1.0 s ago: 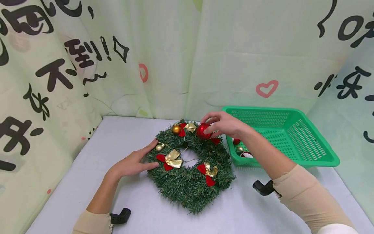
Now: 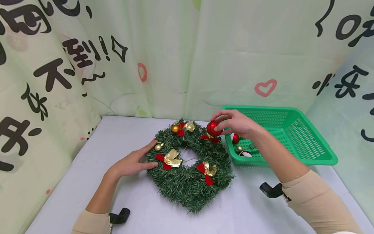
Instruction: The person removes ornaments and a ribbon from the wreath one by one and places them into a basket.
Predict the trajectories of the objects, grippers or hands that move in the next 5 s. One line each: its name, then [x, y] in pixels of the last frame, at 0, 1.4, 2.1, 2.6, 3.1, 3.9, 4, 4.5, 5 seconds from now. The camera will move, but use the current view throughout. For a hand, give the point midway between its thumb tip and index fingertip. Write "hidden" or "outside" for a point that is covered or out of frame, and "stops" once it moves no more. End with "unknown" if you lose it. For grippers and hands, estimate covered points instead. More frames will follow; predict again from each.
large red ball ornament: [214, 129] [236, 128] [243, 132] [247, 136] [248, 139] [246, 145] stops
right hand: [218, 124] [238, 123] [244, 127] [246, 131] [247, 136] [250, 137] [250, 137] [250, 135] [249, 127]

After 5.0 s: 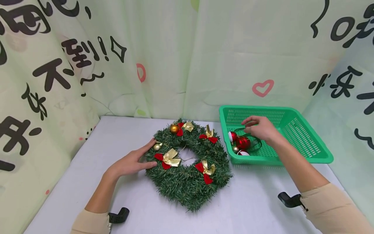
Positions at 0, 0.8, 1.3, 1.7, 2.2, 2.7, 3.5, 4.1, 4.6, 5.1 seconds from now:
right hand: [246, 127] [236, 122] [230, 121] [223, 121] [213, 121] [204, 123] [184, 131] [174, 134] [168, 135] [167, 138]

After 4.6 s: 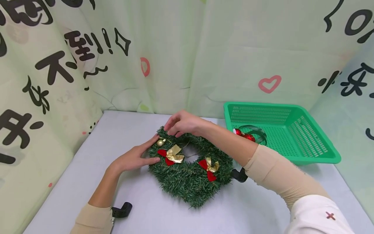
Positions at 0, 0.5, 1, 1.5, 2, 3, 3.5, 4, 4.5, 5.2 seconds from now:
small pale gold ball ornament: [160, 142] [160, 142] [160, 142] [160, 143] [160, 143] [161, 144] [160, 143] [160, 141] [163, 141] [170, 137]
right hand: [172, 132] [171, 135] [168, 137] [166, 142] [166, 143] [167, 145] [167, 144] [167, 143] [169, 142] [176, 139]

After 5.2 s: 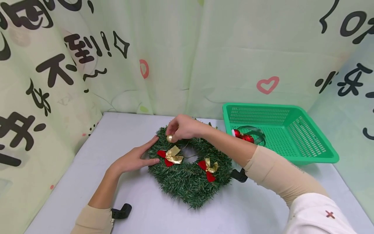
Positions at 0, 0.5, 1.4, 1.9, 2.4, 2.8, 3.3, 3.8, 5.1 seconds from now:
small pale gold ball ornament: [169, 138] [176, 132] [189, 128] [193, 127] [202, 125] [213, 124] [224, 122] [232, 121] hidden
right hand: [175, 140] [180, 133] [193, 129] [197, 127] [207, 126] [217, 124] [227, 122] [234, 121] [249, 122]

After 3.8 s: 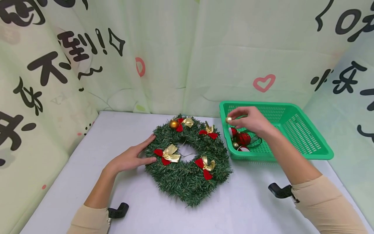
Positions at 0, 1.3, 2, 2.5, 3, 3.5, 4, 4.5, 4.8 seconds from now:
right hand: [231, 119] [245, 120] [244, 121] [241, 120] [236, 118] [232, 117] [226, 116] [220, 116] [216, 116]

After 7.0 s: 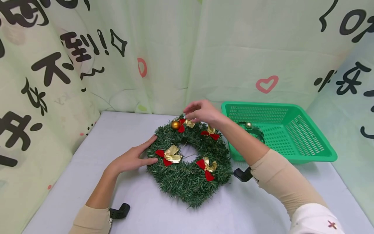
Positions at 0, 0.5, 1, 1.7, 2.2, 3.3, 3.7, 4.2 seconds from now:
right hand: [190, 115] [186, 115] [181, 117] [179, 121] [179, 123] stops

